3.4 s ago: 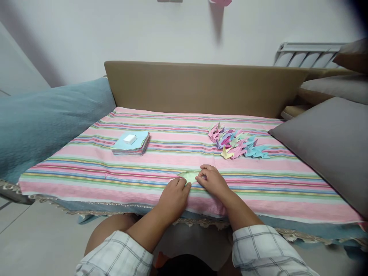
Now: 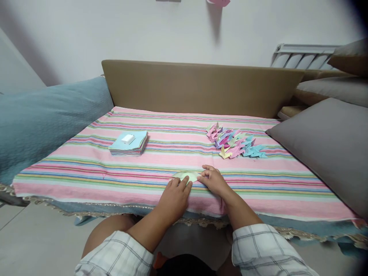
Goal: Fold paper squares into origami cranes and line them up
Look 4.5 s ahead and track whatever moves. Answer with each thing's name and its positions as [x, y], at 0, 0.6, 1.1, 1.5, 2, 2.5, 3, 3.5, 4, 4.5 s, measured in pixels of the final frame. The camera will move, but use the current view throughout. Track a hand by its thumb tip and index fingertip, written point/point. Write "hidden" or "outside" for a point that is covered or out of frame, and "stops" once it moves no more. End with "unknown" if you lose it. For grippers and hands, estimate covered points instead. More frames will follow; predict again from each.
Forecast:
left hand: [185, 195]/[192, 182] [186, 198]/[192, 182] [183, 196]/[191, 184] [183, 195]/[189, 185] [180, 195]/[179, 187] [178, 195]/[178, 182] [179, 190]/[176, 189] [189, 196]/[186, 178] [184, 182]/[189, 182] [187, 189]/[186, 183]
right hand: [199, 177]/[199, 179] [197, 179]/[200, 179] [199, 179]/[199, 176] [199, 179]/[199, 176] [199, 179]/[200, 177] [199, 179]/[199, 177] [198, 177]/[200, 178] [191, 180]/[190, 189] [202, 169]/[200, 175] [196, 184]/[191, 179]

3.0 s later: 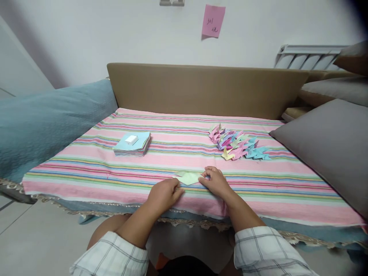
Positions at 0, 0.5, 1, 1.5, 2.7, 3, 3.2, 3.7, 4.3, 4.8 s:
left hand: [181, 190]/[178, 189] [191, 196]/[188, 179] [186, 183]/[191, 182] [189, 190]/[188, 184] [186, 183]/[183, 185] [183, 183]/[182, 183] [179, 185]/[181, 184] [183, 179]/[178, 185] [183, 185]/[178, 188] [182, 185]/[179, 186]
right hand: [200, 178]/[202, 179] [193, 180]/[192, 190] [204, 170]/[202, 175] [198, 184]/[194, 180] [193, 178]/[193, 182] [192, 178]/[192, 181] [192, 185]/[190, 181] [191, 177]/[191, 180] [189, 180]/[191, 180] [189, 180]/[191, 181]

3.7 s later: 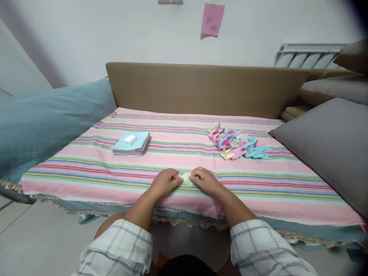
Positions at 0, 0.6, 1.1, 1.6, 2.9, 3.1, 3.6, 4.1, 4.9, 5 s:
left hand: [182, 179]/[177, 185] [182, 185]/[177, 188] [181, 185]/[178, 186] [176, 186]/[175, 184] [177, 186]/[180, 181] [176, 184]/[179, 185] [177, 182]/[179, 186] [178, 182]/[176, 187] [175, 185]/[177, 185] [174, 185]/[177, 185]

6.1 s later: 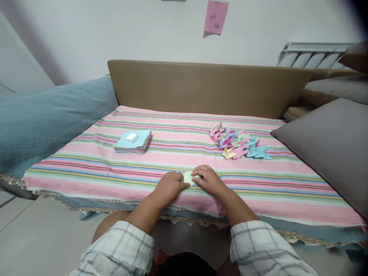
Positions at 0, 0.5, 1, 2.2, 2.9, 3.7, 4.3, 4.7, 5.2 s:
left hand: [189, 186]/[184, 186] [186, 187]/[190, 185] [186, 189]/[189, 186] [187, 188]/[195, 182] [186, 188]/[195, 182] [184, 187]/[192, 185] [181, 188]/[188, 185] [177, 190]/[178, 189] [176, 179]/[171, 183]
right hand: [193, 179]/[191, 176] [197, 177]/[197, 176] [200, 174]/[199, 175] [200, 175]/[202, 171] [199, 179]/[194, 179] [198, 177]/[191, 178] [197, 180]/[188, 183] stops

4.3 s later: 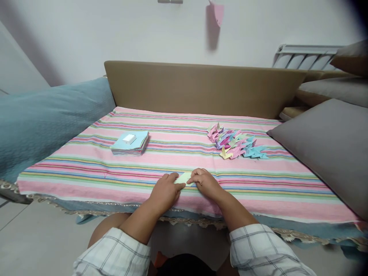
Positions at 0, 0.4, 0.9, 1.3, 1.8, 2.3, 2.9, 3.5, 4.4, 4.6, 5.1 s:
pale green folded paper: [184, 179] [184, 180] [183, 180] [186, 179] [190, 176] [185, 182] [185, 186] [187, 190] [188, 190] [190, 190] [192, 188]
left hand: [179, 189]/[186, 186] [175, 191]/[176, 191] [174, 180]/[169, 184] [181, 184]/[178, 181] [187, 176]/[171, 159] [187, 174]/[186, 173] [187, 173]/[184, 177] [194, 184]/[190, 185] [192, 178]/[191, 185] [193, 178]/[191, 186] [193, 180]/[190, 183]
right hand: [195, 180]/[186, 184] [195, 180]/[186, 184] [195, 181]/[186, 184] [192, 176]/[188, 170] [194, 169]/[195, 169] [188, 176]/[187, 172] [187, 178]/[188, 180] [190, 174]/[191, 179] [191, 172]/[195, 178] [192, 171]/[197, 178] [194, 169]/[200, 178]

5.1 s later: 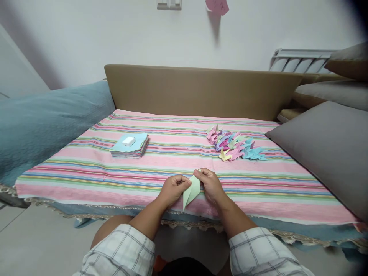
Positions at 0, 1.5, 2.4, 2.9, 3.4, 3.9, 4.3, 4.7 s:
pale green folded paper: [191, 190] [196, 186] [200, 181] [193, 185] [194, 185] [199, 181] [199, 179] [191, 188]
left hand: [192, 182]/[189, 185] [196, 188]/[190, 190] [190, 178]/[191, 182] [193, 180]/[191, 183] [193, 182]/[189, 185] [193, 190]/[187, 194] [189, 193]/[185, 196] [197, 190]/[193, 192]
right hand: [194, 172]/[200, 180] [199, 167]/[203, 175] [206, 162]/[208, 170] [190, 176]/[190, 177] [191, 174]/[192, 176] [198, 167]/[199, 170] [201, 165]/[202, 168] [188, 177]/[189, 180]

